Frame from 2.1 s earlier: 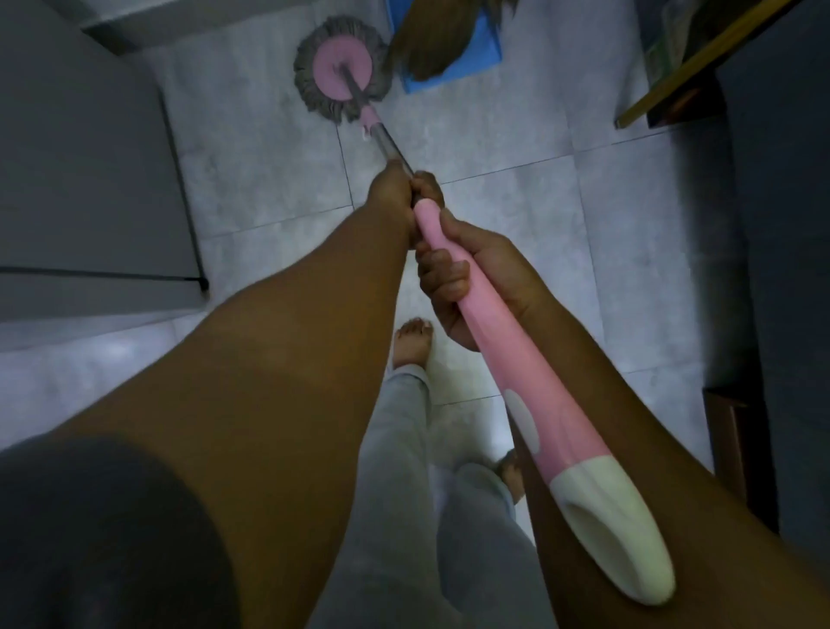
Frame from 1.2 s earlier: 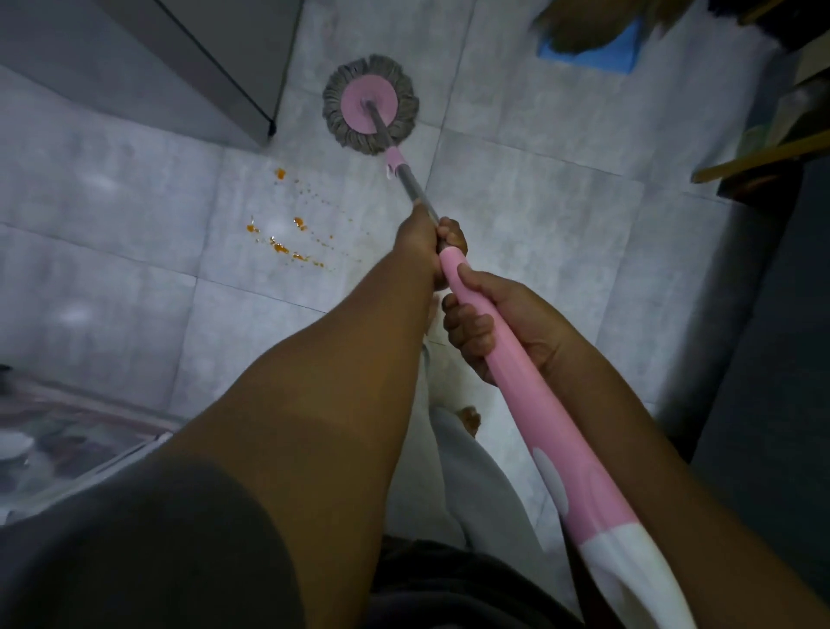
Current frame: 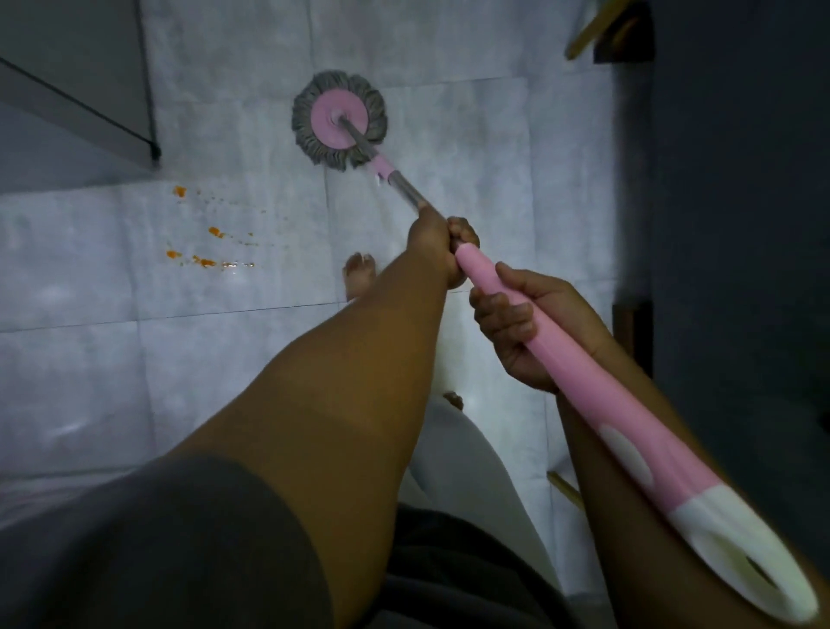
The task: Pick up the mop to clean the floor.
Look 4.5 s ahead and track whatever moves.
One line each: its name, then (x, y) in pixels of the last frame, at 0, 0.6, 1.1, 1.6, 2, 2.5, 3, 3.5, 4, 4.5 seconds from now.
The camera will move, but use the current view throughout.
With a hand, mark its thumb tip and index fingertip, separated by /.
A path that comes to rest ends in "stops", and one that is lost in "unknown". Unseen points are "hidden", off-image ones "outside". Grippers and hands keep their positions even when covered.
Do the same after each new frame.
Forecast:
pink-handled spin mop: (469, 257) (492, 189) (474, 139) (559, 341) (560, 350) (544, 162) (580, 226) (491, 347) (284, 273) (226, 196)
left hand: (442, 197)/(451, 227) (474, 139)/(484, 162) (463, 97)/(468, 116) (541, 266)/(550, 300) (544, 274)/(553, 309) (539, 114)/(541, 138) (574, 169)/(577, 198) (473, 272)/(486, 297) (264, 221)/(281, 243) (204, 161)/(218, 178)
right hand: (494, 269)/(482, 293) (509, 197)/(492, 208) (484, 143)/(472, 154) (584, 375)/(566, 388) (584, 383)/(563, 392) (558, 170)/(540, 176) (603, 241)/(582, 253) (498, 382)/(489, 403) (264, 297)/(271, 315) (209, 208)/(216, 221)

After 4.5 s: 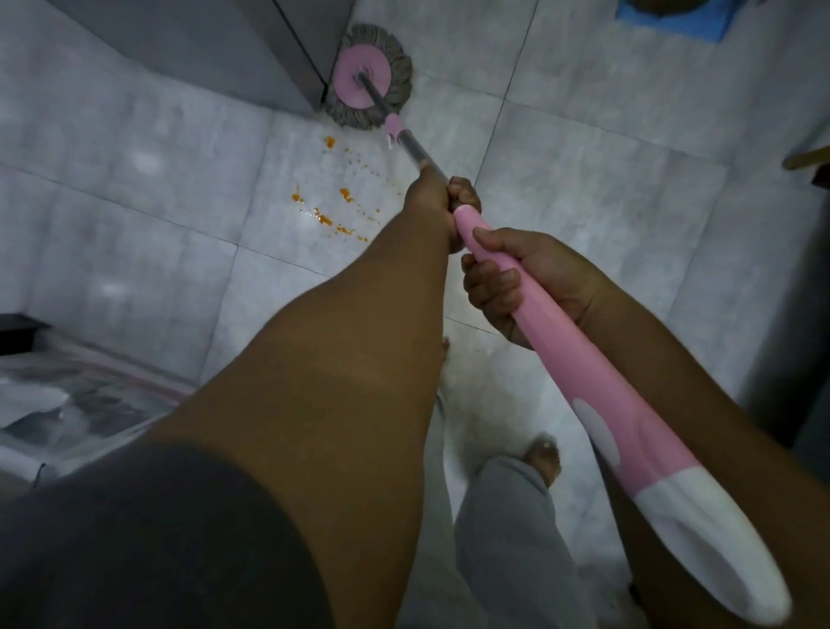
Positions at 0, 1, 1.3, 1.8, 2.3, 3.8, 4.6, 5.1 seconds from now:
pink-handled spin mop: (467, 219) (576, 403) (442, 288) (485, 334) (646, 555) (415, 334) (607, 541) (337, 303)
left hand: (437, 159)/(453, 188) (514, 313)/(546, 348) (408, 230)/(430, 253) (435, 259)/(461, 290) (564, 429)/(602, 471) (375, 268)/(400, 289) (522, 423)/(561, 458) (311, 249)/(327, 271)
right hand: (467, 239)/(475, 261) (601, 467)/(603, 498) (448, 323)/(450, 349) (497, 362)/(490, 404) outside (409, 365)/(422, 397) (631, 620)/outside (324, 321)/(344, 354)

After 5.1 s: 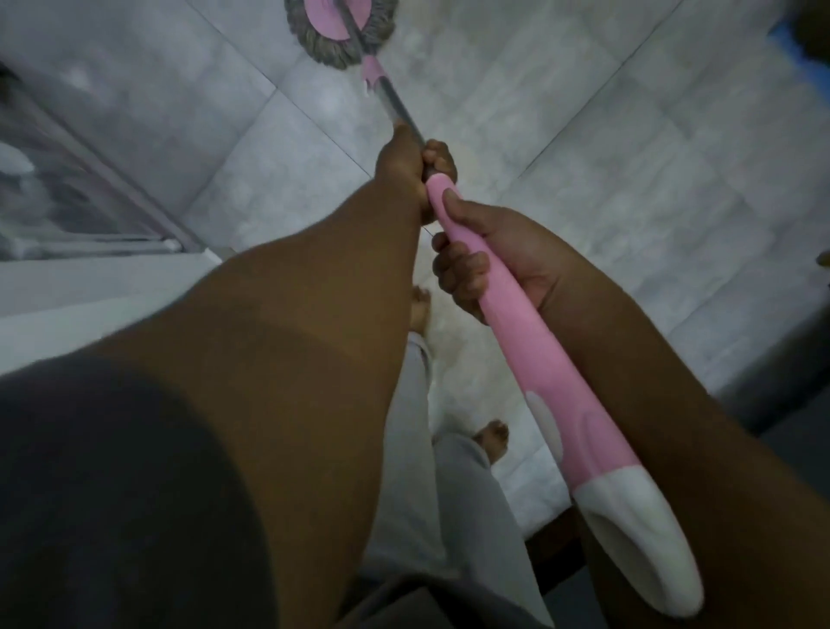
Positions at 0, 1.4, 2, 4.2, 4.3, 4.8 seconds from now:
pink-handled spin mop: (440, 188) (682, 575) (646, 238) (345, 153) (387, 196) (544, 375)
left hand: (416, 118)/(432, 150) (624, 436)/(650, 491) (604, 153)/(625, 192) (317, 101)/(328, 121) (359, 136)/(371, 159) (499, 276)/(520, 312)
right hand: (438, 197)/(452, 242) outside (688, 254)/(657, 299) (329, 155)/(339, 195) (375, 203)/(386, 248) (562, 416)/(554, 465)

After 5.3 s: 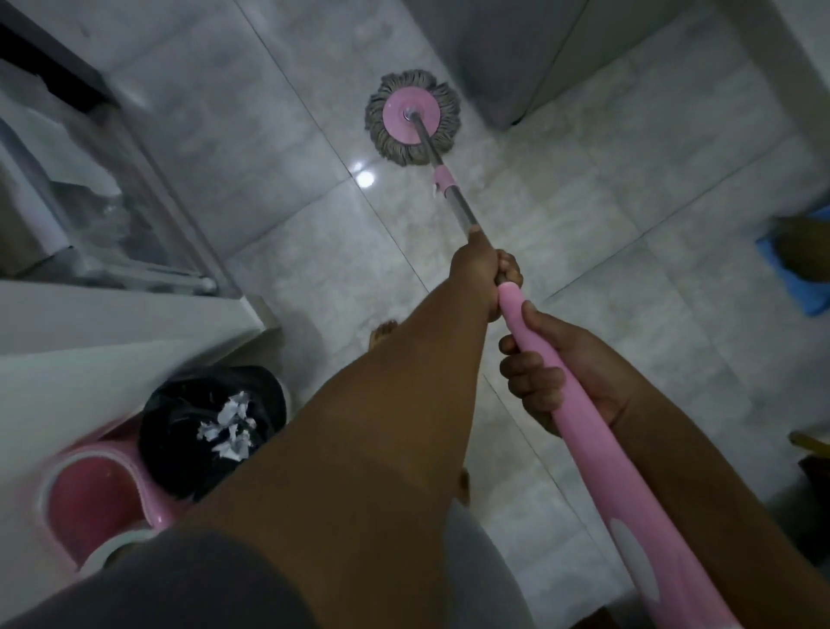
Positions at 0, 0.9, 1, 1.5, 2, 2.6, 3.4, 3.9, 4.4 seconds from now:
pink-handled spin mop: (511, 297) (477, 199) (504, 255) (566, 387) (415, 39) outside (377, 155) outside outside
left hand: (483, 228)/(503, 255) (462, 148)/(474, 170) (482, 193)/(497, 219) (539, 289)/(557, 325) (402, 13)/(414, 28) outside (363, 123)/(375, 135) unknown
right hand: (517, 307)/(511, 347) (481, 190)/(477, 228) (515, 253)/(507, 295) (581, 406)/(575, 465) (405, 2)/(406, 30) outside (353, 129)/(360, 170) outside outside

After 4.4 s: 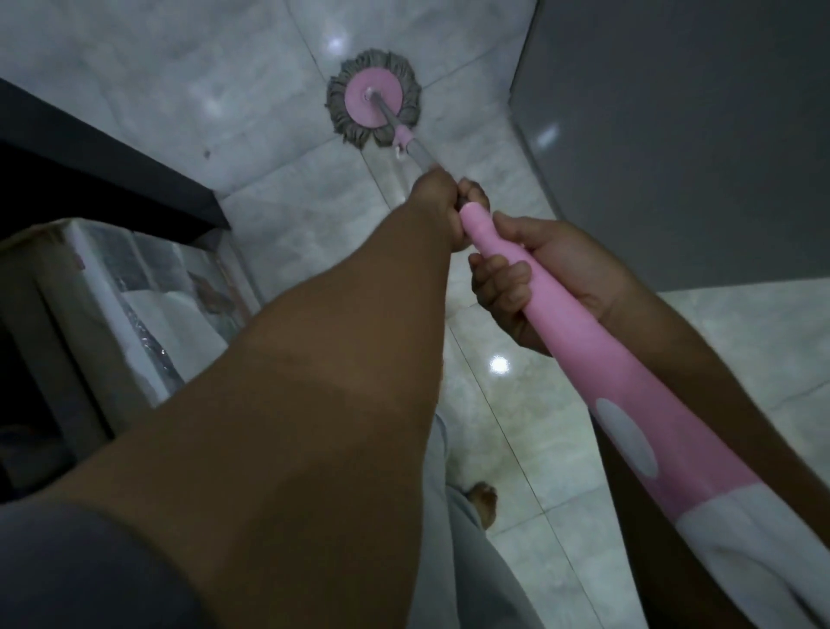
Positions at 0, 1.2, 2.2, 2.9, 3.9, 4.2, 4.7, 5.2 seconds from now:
pink-handled spin mop: (475, 217) (561, 164) (549, 322) outside (408, 89) outside outside outside
left hand: (443, 171)/(456, 187) (523, 126)/(532, 131) (521, 230)/(527, 255) outside (410, 65)/(405, 67) outside outside outside
right hand: (483, 220)/(478, 257) (586, 143)/(563, 167) (552, 338)/(529, 361) outside (381, 26)/(358, 35) outside outside outside

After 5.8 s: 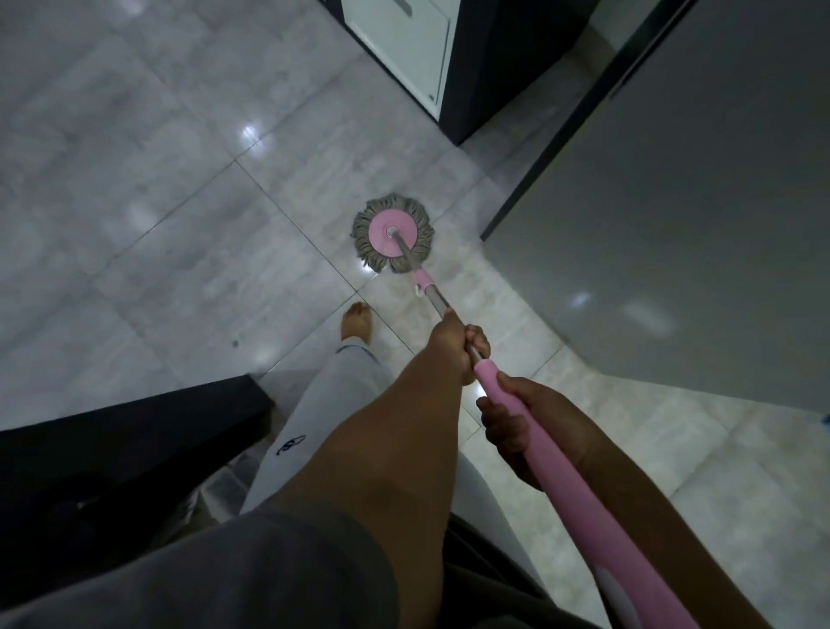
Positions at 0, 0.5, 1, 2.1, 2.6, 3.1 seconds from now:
pink-handled spin mop: (486, 372) (399, 173) (344, 74) (421, 190) (327, 37) (353, 163)
left hand: (465, 308)/(470, 329) (382, 142)/(390, 153) (338, 57)/(343, 64) (424, 155)/(425, 169) (336, 25)/(335, 29) (379, 139)/(370, 150)
right hand: (491, 378)/(483, 405) (395, 152)/(382, 168) (333, 42)/(323, 55) (414, 167)/(397, 183) (310, 1)/(299, 8) (340, 123)/(318, 141)

